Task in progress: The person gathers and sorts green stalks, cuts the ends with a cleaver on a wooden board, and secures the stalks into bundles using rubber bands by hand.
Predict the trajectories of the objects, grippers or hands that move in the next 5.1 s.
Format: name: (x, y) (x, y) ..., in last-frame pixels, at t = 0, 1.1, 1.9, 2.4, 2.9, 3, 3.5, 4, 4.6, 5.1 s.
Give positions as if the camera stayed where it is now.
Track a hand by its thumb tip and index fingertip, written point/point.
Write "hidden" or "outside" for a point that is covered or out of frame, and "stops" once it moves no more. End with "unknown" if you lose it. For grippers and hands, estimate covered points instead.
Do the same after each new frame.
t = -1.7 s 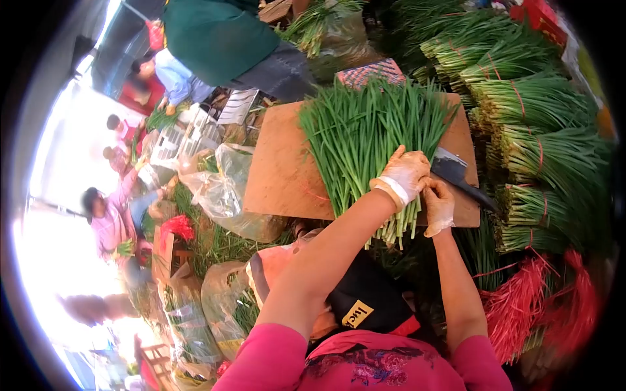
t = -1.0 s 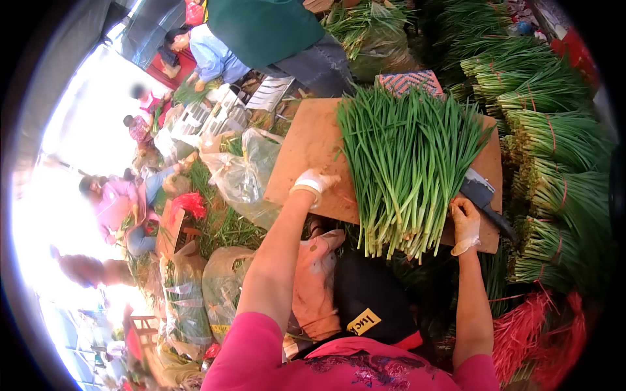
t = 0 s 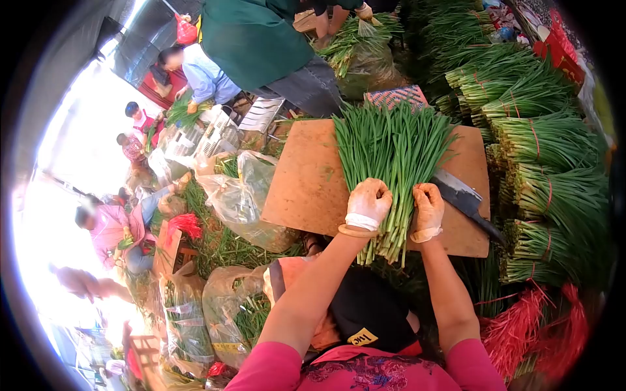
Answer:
bunch of green stalks: (393, 171) (361, 170) (364, 172) (374, 171) (382, 183) (378, 181) (381, 179) (381, 183) stops
red tie string: hidden (335, 191) (340, 185) (375, 191) (354, 219) (351, 215) (354, 220) (356, 226) stops
left hand: (386, 193)/(382, 193) (330, 188)/(332, 186) (342, 190)/(340, 187) (353, 187)/(353, 186) (345, 200)/(344, 198) (343, 197)/(340, 195) (340, 200)/(338, 197) (346, 225)/(343, 219) (344, 227)/(339, 224) (338, 250)/(322, 236)
right hand: (416, 192)/(416, 191) (347, 186)/(352, 187) (348, 180)/(347, 178) (396, 186)/(397, 198) (378, 248)/(380, 248) (386, 224)/(382, 223) (344, 185)/(340, 197) (343, 202)/(345, 205) (339, 203)/(343, 203) (345, 206)/(347, 210)

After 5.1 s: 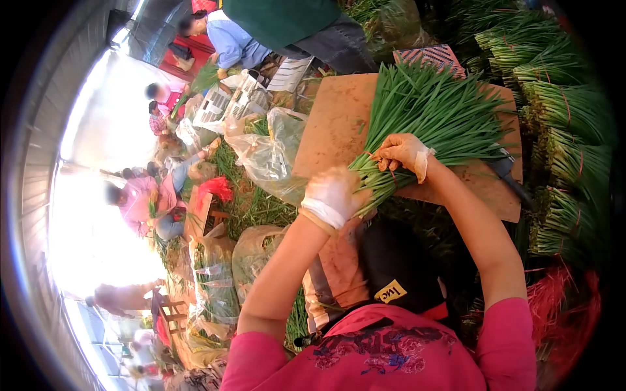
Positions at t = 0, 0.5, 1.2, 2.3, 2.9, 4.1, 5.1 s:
bunch of green stalks: (413, 133) (423, 147) (447, 169) (411, 55) (410, 72) (421, 137) (411, 141)
red tie string: (389, 173) (411, 187) (419, 218) hidden hidden (428, 181) (419, 182)
left hand: (370, 196)/(354, 183) (405, 215)/(388, 163) (433, 167)/(405, 145) (386, 83)/(374, 51) (382, 100)/(375, 70) (394, 173)/(396, 160) (392, 172)/(398, 162)
right hand: (378, 153)/(379, 158) (437, 185)/(431, 188) (465, 220)/(461, 222) (467, 125)/(461, 117) (449, 126)/(443, 112) (443, 157)/(440, 160) (444, 157)/(442, 162)

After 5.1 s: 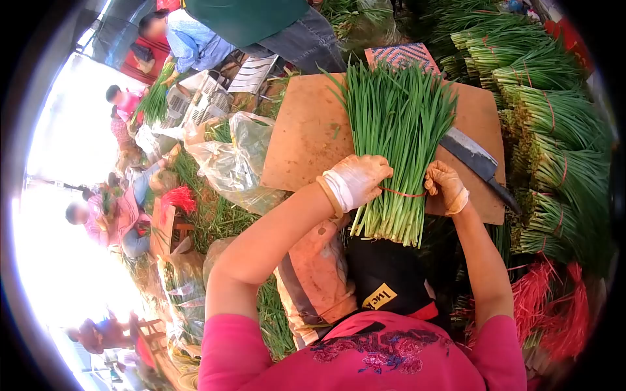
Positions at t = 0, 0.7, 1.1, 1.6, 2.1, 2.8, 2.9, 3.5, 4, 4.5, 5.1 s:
bunch of green stalks: (396, 152) (386, 148) (381, 143) (368, 133) (361, 142) (354, 133) (355, 135) (360, 131) (361, 140) (360, 139) (379, 150)
red tie string: (404, 194) (378, 178) (367, 171) (337, 174) (338, 173) (327, 172) (327, 172) (330, 172) (333, 172) (334, 165) (354, 186)
left hand: (377, 187)/(384, 176) (423, 243)/(423, 223) (389, 236)/(392, 222) (293, 206)/(301, 192) (329, 208)/(329, 202) (319, 184)/(315, 184) (309, 192)/(304, 192) (330, 185)/(332, 179) (258, 196)/(254, 186) (329, 229)/(329, 216) (364, 211)/(338, 156)
right hand: (430, 166)/(428, 172) (410, 154)/(407, 163) (397, 146)/(394, 152) (312, 125)/(312, 132) (310, 125)/(311, 130) (300, 139)/(302, 143) (299, 141)/(300, 143) (304, 136)/(303, 140) (305, 134)/(306, 140) (325, 130)/(325, 138) (349, 171)/(350, 177)

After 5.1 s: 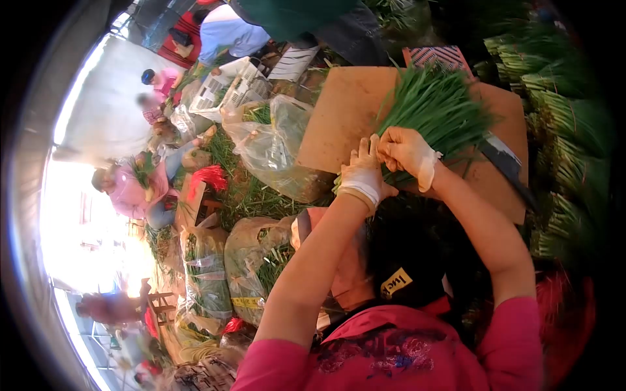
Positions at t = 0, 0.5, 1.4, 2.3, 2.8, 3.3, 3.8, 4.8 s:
bunch of green stalks: (411, 132) (418, 145) (412, 126) (424, 132) (425, 129) (429, 131) (418, 131) (420, 139)
red tie string: (385, 165) (398, 183) hidden (398, 203) (398, 203) (398, 203) (381, 170) (457, 133)
left hand: (392, 190)/(373, 136) (392, 198)/(375, 143) (390, 185)/(381, 131) (390, 185)/(382, 133) (393, 183)/(382, 130) (392, 185)/(382, 131) (380, 120)/(378, 129) (389, 205)/(387, 183)
right hand: (382, 145)/(383, 152) (414, 209)/(417, 212) (392, 137)/(396, 151) (486, 148)/(478, 137) (503, 144)/(501, 159) (541, 141)/(541, 134) (451, 178)/(438, 176) (521, 159)/(518, 147)

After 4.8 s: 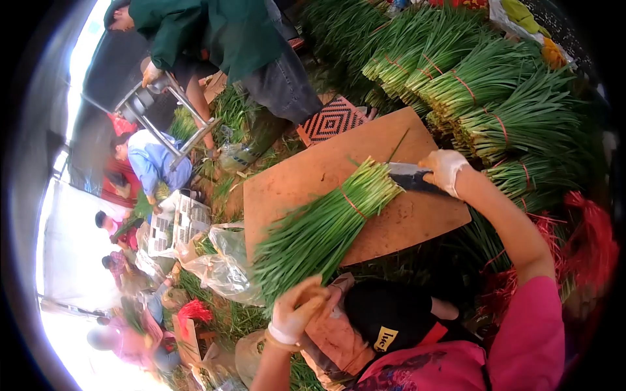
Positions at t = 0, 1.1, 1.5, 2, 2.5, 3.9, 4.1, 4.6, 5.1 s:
bunch of green stalks: (323, 230) (323, 231) (326, 226) (323, 219) (321, 218) (320, 225) (321, 230) (318, 230) (305, 250)
black-handled cleaver: (416, 179) (416, 179) (424, 179) (442, 171) (404, 181) (388, 182) (399, 192) (389, 171) (396, 152)
left hand: (321, 300)/(315, 279) (362, 237)/(340, 193) (388, 209)/(360, 162) (388, 197)/(361, 162) (386, 193)/(367, 170) (384, 195)/(372, 172) (384, 198)/(370, 169) (352, 201)/(330, 182) (359, 219)/(328, 196)
right hand: (429, 175)/(423, 165) (421, 163)/(418, 154) (457, 199)/(441, 168) (469, 202)/(459, 167) (427, 212)/(421, 196) (391, 194)/(389, 185) (412, 204)/(407, 204) (406, 181)/(405, 177) (421, 157)/(417, 142)

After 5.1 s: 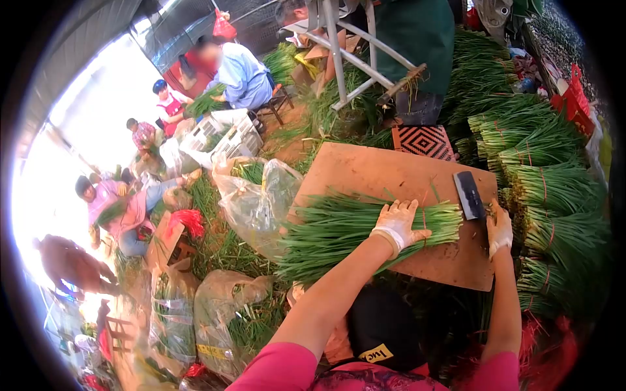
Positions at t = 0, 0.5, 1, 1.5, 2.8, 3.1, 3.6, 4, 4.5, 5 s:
bunch of green stalks: (367, 230) (379, 226) (385, 251) (412, 222) outside (354, 370) (302, 365) (311, 362) (318, 357) (318, 374)
red tie string: (424, 223) (426, 220) (425, 240) (399, 232) (436, 387) (358, 335) (288, 331) (307, 330) (312, 322) (335, 329)
left hand: (428, 232)/(412, 199) (423, 186)/(408, 190) (407, 260)/(408, 216) (399, 266)/(376, 188) outside/(306, 313) (309, 365)/(359, 324) (277, 371)/(300, 305) (294, 368)/(311, 303) (303, 361)/(310, 296) (320, 368)/(324, 294)
right hand: (488, 216)/(491, 204) (434, 264)/(423, 257) (419, 262)/(412, 254) (411, 260)/(426, 220) outside/(422, 388) (399, 377)/(372, 350) (298, 367)/(214, 344) (290, 310)/(272, 294) (227, 338)/(235, 326) (275, 317)/(267, 291)

